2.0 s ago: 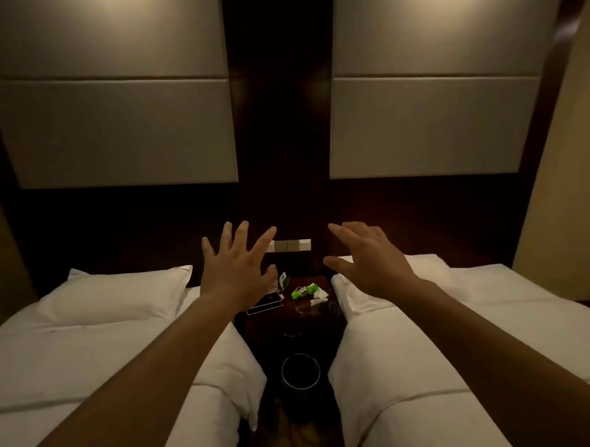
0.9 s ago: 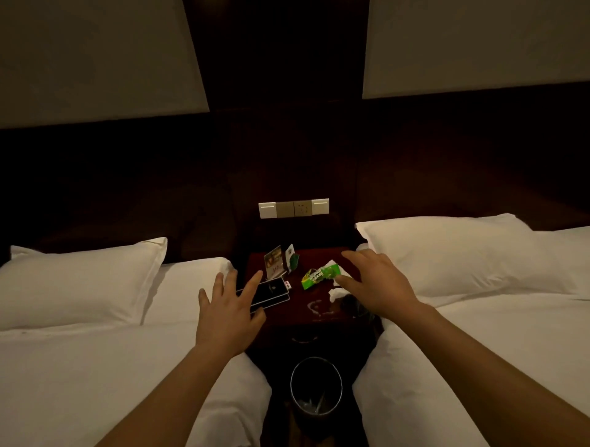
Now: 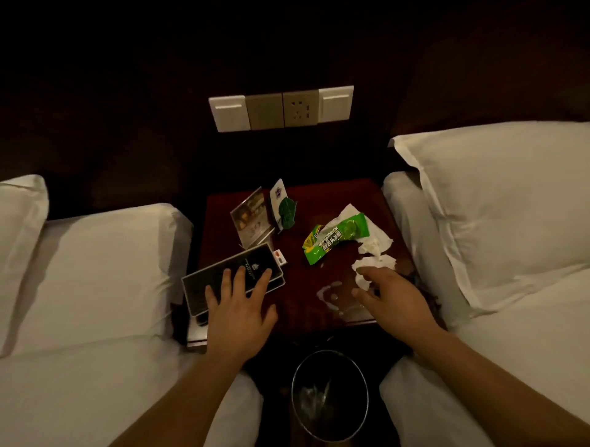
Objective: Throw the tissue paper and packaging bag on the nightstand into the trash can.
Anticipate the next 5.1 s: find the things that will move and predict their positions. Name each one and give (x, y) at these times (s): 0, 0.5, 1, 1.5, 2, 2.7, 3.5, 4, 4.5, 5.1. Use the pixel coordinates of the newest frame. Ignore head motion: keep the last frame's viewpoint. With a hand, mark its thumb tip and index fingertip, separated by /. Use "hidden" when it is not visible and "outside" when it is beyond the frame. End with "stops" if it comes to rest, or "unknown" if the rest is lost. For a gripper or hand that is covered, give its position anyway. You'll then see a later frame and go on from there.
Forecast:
crumpled white tissue: (371, 268) (371, 268) (370, 275) (342, 365) (325, 375) (334, 370) stops
small white tissue wad: (372, 246) (372, 246) (372, 246) (372, 246) (372, 246) (366, 247) (353, 289) (330, 379) (322, 374) (322, 374)
left hand: (273, 301)/(265, 266) (282, 295)/(273, 268) (282, 292)/(276, 266) (281, 294)/(275, 268) (279, 296)/(275, 269) (279, 298)/(273, 271) (276, 296)/(272, 269) (280, 296)/(275, 270) (278, 302)/(274, 275) (278, 299)/(275, 269)
right hand: (353, 288)/(357, 267) (363, 275)/(369, 257) (378, 283)/(379, 282) (351, 371)/(350, 368) (339, 384)/(330, 372) (364, 249)/(364, 231) (356, 293)/(350, 285) (338, 378)/(322, 368) (334, 334)/(327, 321) (338, 246)/(325, 235)

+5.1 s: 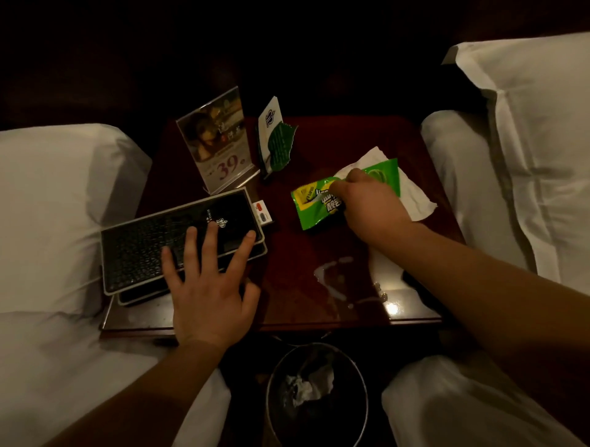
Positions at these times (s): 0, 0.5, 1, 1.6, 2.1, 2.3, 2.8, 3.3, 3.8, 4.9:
green snack wrapper: (339, 194) (320, 214) (299, 411) (317, 397) stops
flat white tissue sheet: (401, 182) (401, 182) (401, 182) (401, 182) (401, 182) (370, 189) (370, 182) (352, 294) (309, 393) (294, 401)
left hand: (246, 276)/(244, 229) (244, 276)/(240, 232) (244, 276)/(243, 229) (243, 281)/(242, 233) (244, 281)/(243, 233) (246, 280)/(243, 232) (246, 279)/(243, 231) (245, 277)/(243, 230) (243, 277)/(243, 230) (234, 277)/(237, 243)
right hand: (350, 202)/(332, 183) (351, 232)/(333, 204) (332, 410)/(312, 394) (335, 407)/(322, 382) (378, 222)/(391, 192) (357, 196)/(382, 171) (385, 178)/(385, 175) (371, 293)/(351, 293) (332, 405)/(313, 397) (292, 277)/(283, 251)

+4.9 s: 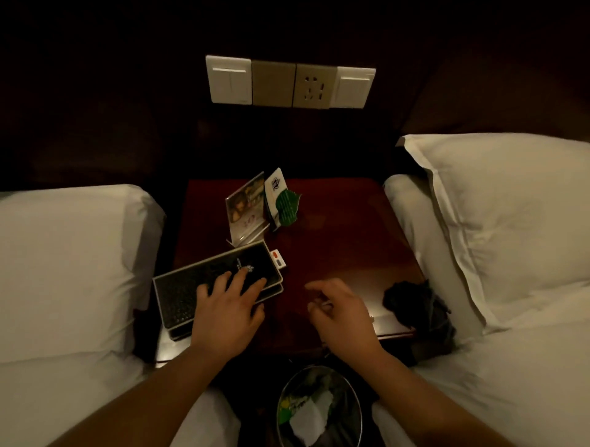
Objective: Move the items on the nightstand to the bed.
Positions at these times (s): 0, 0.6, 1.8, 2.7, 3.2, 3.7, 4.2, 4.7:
black leather folder: (218, 287) (225, 290) (257, 337) outside outside hidden hidden hidden
white card with green leaf: (282, 200) (282, 200) (323, 221) (123, 342) outside hidden hidden hidden
left hand: (262, 308)/(260, 281) (247, 311)/(232, 250) (253, 331)/(238, 343) outside outside unknown
right hand: (311, 305)/(304, 287) (298, 233)/(309, 219) (331, 237)/(327, 227) (184, 346)/(169, 346) outside unknown

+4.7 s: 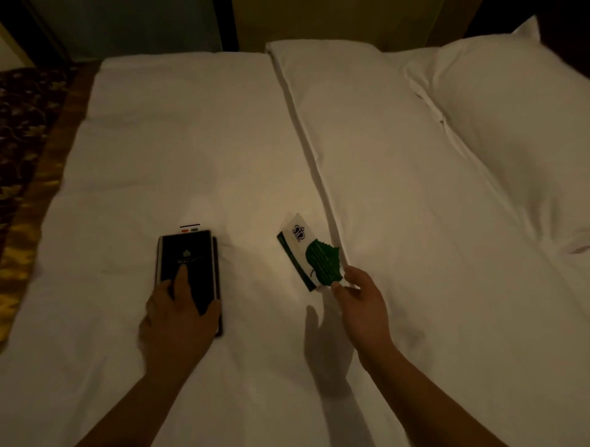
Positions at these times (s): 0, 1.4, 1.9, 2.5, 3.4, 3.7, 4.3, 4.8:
acrylic advertisement stand marked 39: outside outside outside outside outside outside (531, 440) (282, 301)
left hand: (214, 302)/(177, 269) outside outside outside outside outside (484, 442)/outside (266, 312)/(269, 307)
right hand: (338, 283)/(347, 265) outside outside outside outside outside outside/(584, 431) (386, 353)/(383, 333)

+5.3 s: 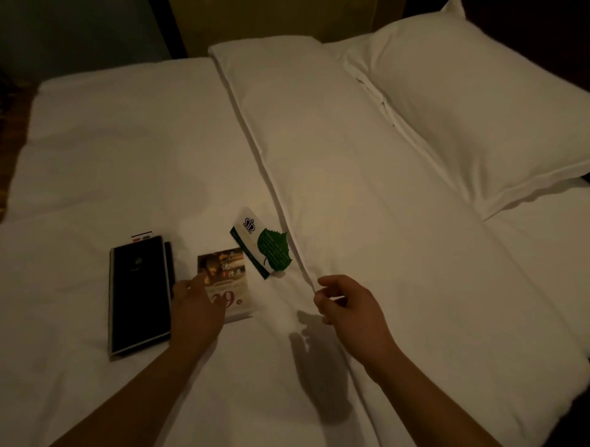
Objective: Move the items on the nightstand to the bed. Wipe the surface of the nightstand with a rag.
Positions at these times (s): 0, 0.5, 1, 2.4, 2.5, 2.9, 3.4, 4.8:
left hand: (216, 300)/(206, 281) (314, 311)/(299, 276) (567, 392)/(535, 324) outside outside outside outside outside
right hand: (319, 293)/(316, 279) (392, 318)/(390, 300) outside outside outside outside outside outside

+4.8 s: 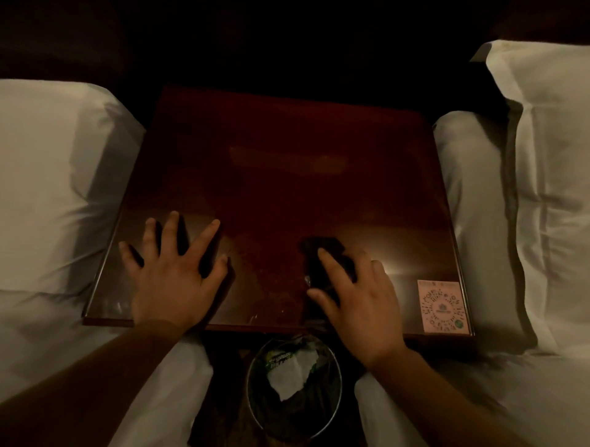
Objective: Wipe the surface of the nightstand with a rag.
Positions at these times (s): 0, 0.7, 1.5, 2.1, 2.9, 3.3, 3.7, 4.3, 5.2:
dark rag: (328, 272) (337, 258) (349, 262) (363, 264) (325, 264) (254, 225) (252, 234) (168, 341) outside
left hand: (223, 254)/(213, 219) (223, 255)/(213, 220) (225, 254)/(215, 221) (224, 254)/(213, 222) (197, 263)/(205, 234) (169, 258)/(165, 222) (175, 260)/(171, 225) (54, 349)/(73, 296) outside
right hand: (314, 286)/(328, 249) (323, 264)/(336, 231) (345, 258)/(353, 234) (352, 271)/(368, 243) (323, 270)/(335, 238) (243, 195)/(242, 197) (224, 258)/(229, 222) (167, 347)/(145, 319) outside

